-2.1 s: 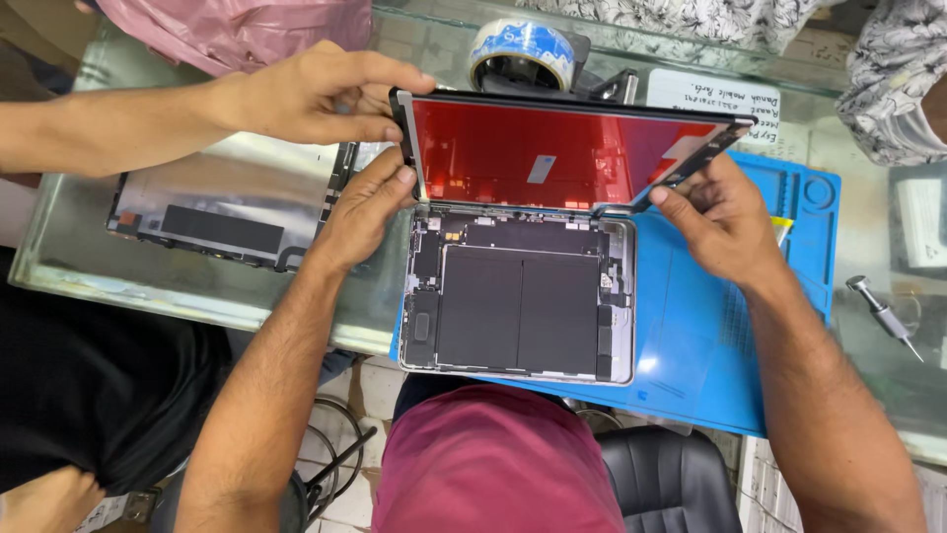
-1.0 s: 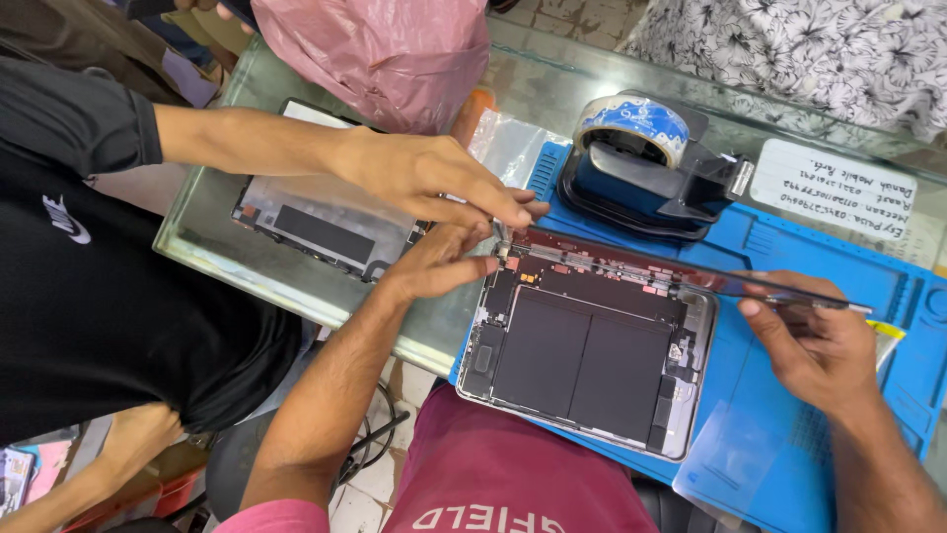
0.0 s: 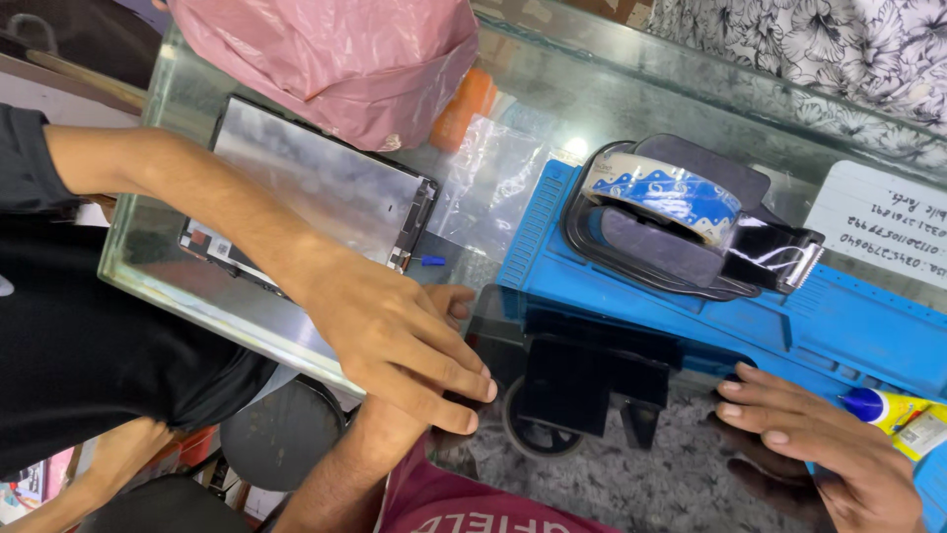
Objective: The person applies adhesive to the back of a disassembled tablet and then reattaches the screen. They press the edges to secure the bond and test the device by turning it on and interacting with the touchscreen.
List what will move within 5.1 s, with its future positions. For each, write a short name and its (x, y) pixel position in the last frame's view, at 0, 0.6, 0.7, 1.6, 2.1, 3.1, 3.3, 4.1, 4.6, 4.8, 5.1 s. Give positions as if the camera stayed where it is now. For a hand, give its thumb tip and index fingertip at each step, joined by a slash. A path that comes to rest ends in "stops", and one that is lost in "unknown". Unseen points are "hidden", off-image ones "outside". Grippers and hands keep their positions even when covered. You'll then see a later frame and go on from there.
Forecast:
black glass tablet screen: (621, 422) (592, 457) (590, 463) (578, 459) (579, 464) (590, 468) (593, 467) (585, 457) (582, 455) (598, 443) (613, 432)
left hand: (419, 389)/(452, 410) (405, 427)/(439, 445) (403, 432)/(436, 450) (436, 355)/(428, 298) outside/(460, 497) (526, 499)/(553, 400) outside/(556, 450) (556, 411)/(564, 365) (388, 388)/(446, 374) (402, 339)/(428, 301) (428, 325)/(435, 302)
right hand: (770, 467)/(770, 417) (711, 508)/(723, 455) (713, 512)/(722, 455) (718, 487)/(708, 456) (733, 517)/(737, 457) (696, 519)/(742, 447) (697, 515)/(745, 444) (722, 511)/(758, 446) (774, 484)/(761, 444) (765, 462)/(753, 415) (755, 424)/(724, 389)

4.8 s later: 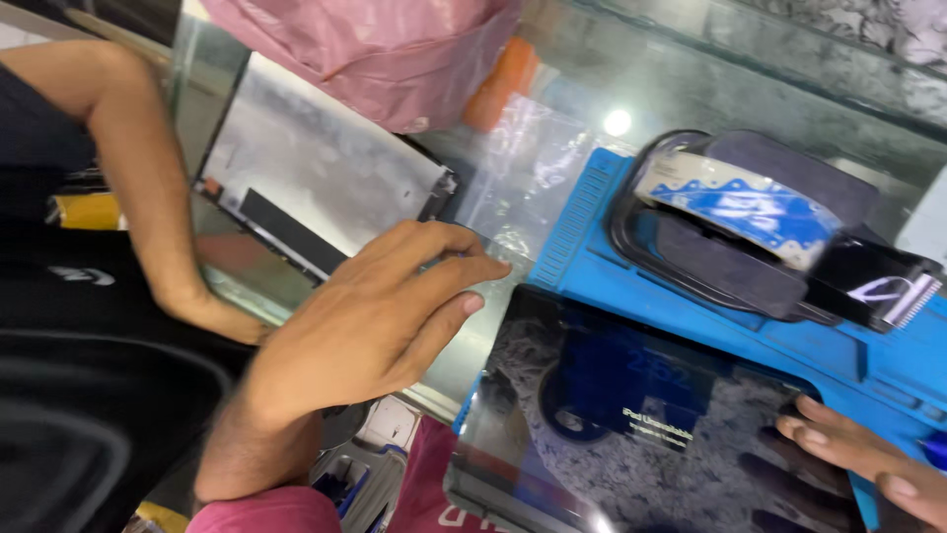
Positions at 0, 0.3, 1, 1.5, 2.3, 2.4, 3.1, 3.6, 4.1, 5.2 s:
black glass tablet screen: (651, 437) (662, 424) (723, 419) (697, 434) (676, 454) (672, 452) (679, 462) (686, 442) (662, 458) (657, 452)
left hand: (463, 316)/(494, 278) (485, 300)/(495, 277) (546, 322)/(528, 311) (530, 333)/(521, 284) (483, 430)/(526, 360) (478, 451)/(532, 392) (522, 497)/(526, 414) (487, 467)/(496, 351) (480, 442)/(500, 367) (477, 416)/(498, 368)
right hand: (848, 481)/(842, 430) (832, 435)/(798, 393) (932, 403)/(876, 367) outside/(845, 427) outside/(925, 494) outside/(930, 503) (880, 503)/outside (919, 531)/(919, 452) outside/(864, 466) outside/(853, 472)

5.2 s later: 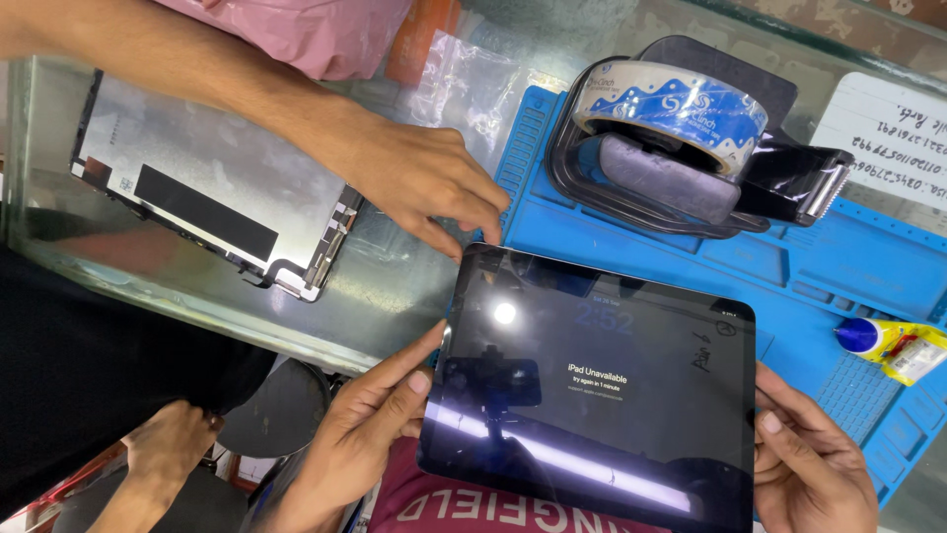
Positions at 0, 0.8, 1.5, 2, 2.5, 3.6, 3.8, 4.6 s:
black glass tablet screen: (592, 385) (577, 382) (576, 378) (577, 381) (579, 384) (548, 374) (558, 377) (565, 375)
left hand: (422, 381)/(439, 334) (409, 371)/(430, 324) (408, 368)/(422, 322) (405, 368)/(423, 321) (405, 368)/(423, 322) (389, 391)/(399, 352) (396, 394)/(400, 339) (410, 387)/(414, 326)
right hand: (770, 422)/(751, 373) (757, 415)/(742, 367) (753, 408)/(733, 361) (755, 409)/(737, 361) (755, 407)/(739, 366) (701, 411)/(718, 365) (704, 435)/(731, 375) (675, 419)/(666, 392)

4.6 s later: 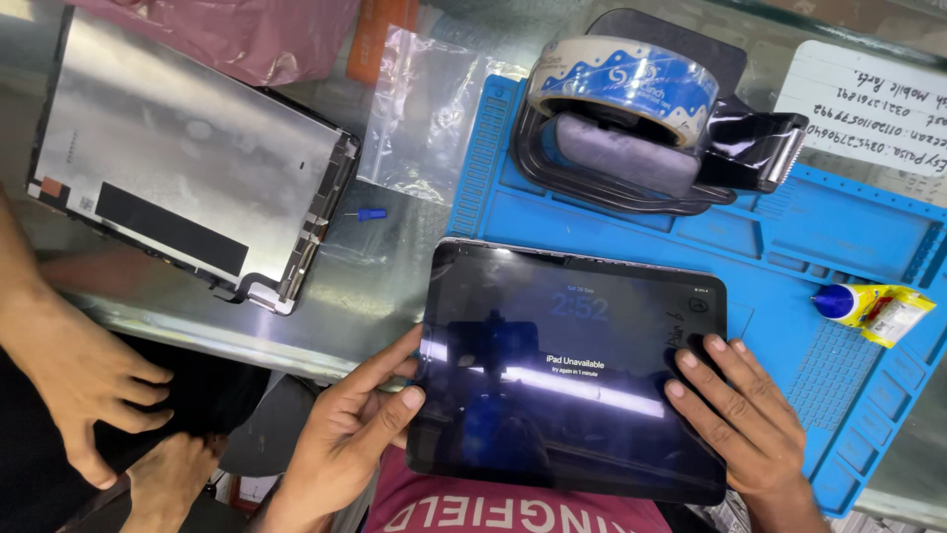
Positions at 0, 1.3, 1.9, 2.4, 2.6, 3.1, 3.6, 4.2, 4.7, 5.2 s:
black glass tablet screen: (570, 370) (591, 351) (597, 346) (601, 342) (593, 355) (572, 362) (566, 360) stops
left hand: (413, 395)/(413, 333) (440, 267)/(447, 241) unknown

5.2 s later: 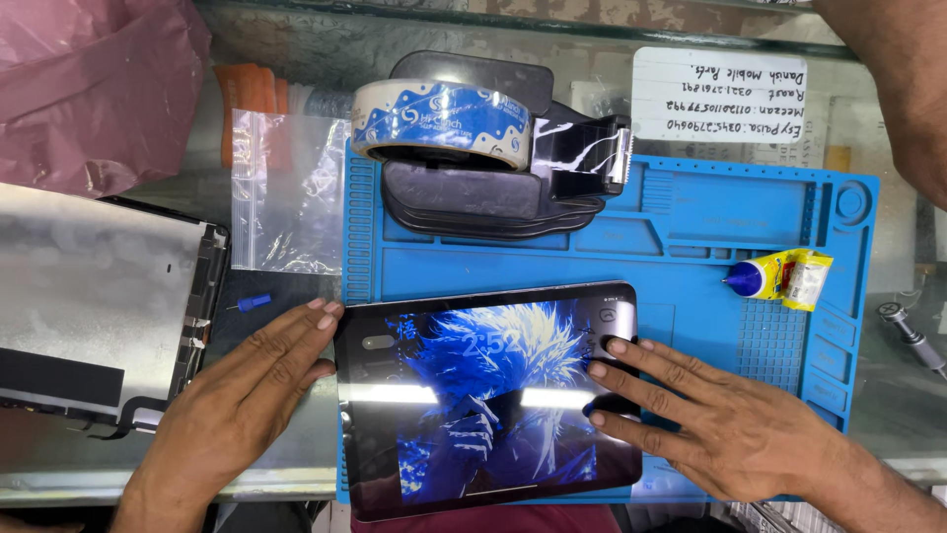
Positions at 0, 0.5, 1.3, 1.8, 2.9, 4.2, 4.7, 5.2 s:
black glass tablet screen: (488, 400) (487, 398) (512, 422) (529, 452) (524, 470) (508, 467) stops
silver tablet body with battery: hidden hidden hidden (525, 401) (525, 423) (511, 422) (504, 422) (503, 425)
small blue glue cap with pin: (253, 302) (237, 293) (185, 232) stops
left hand: (331, 371)/(330, 310) (315, 371)/(295, 299) (366, 429)/(351, 380) (371, 462)/(395, 420) (396, 467)/(387, 441) (385, 461)/(374, 440) (375, 459)/(363, 440) (379, 465)/(365, 447)
right hand: (661, 448)/(600, 413) (639, 375)/(655, 308) (679, 350)/(672, 307) (704, 378)/(681, 351) (690, 402)/(681, 381) (663, 403)/(654, 383) (684, 413)/(664, 379) (687, 410)/(664, 387)

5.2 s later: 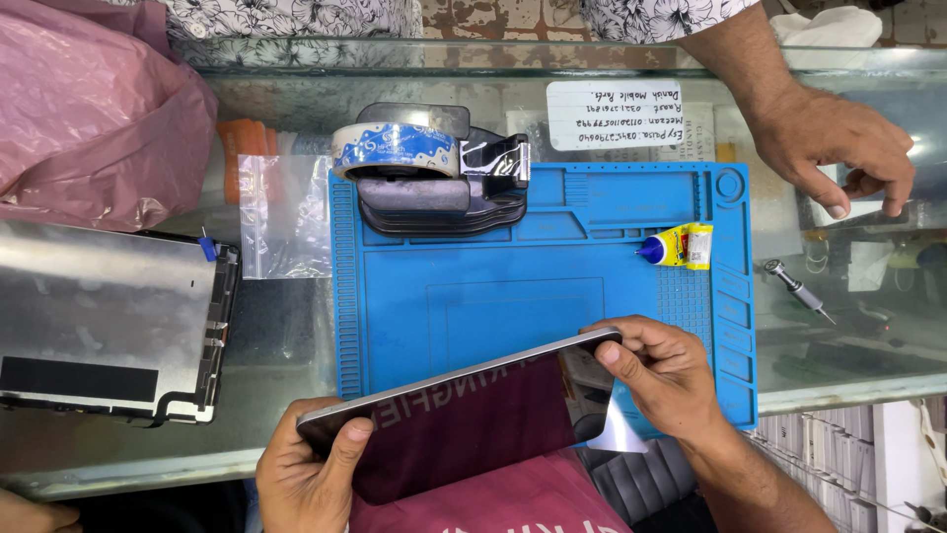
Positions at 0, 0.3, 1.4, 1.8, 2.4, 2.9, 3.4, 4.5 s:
black glass tablet screen: (466, 417) (467, 418) (535, 357) (537, 355) (488, 386) (478, 359) (464, 336) (566, 313)
left hand: (364, 422)/(353, 411) (366, 422)/(354, 411) (382, 371)/(392, 347) (383, 364)/(392, 344) (398, 336)/(408, 322) (425, 279)/(424, 268) (468, 209)/(426, 138) (473, 335)/(444, 311)
right hand: (608, 351)/(592, 337) (607, 350)/(591, 337) (661, 273)/(651, 261) (667, 273)/(653, 264) (583, 327)/(566, 301) (559, 333)/(556, 310) (570, 315)/(549, 307) (635, 288)/(619, 279)

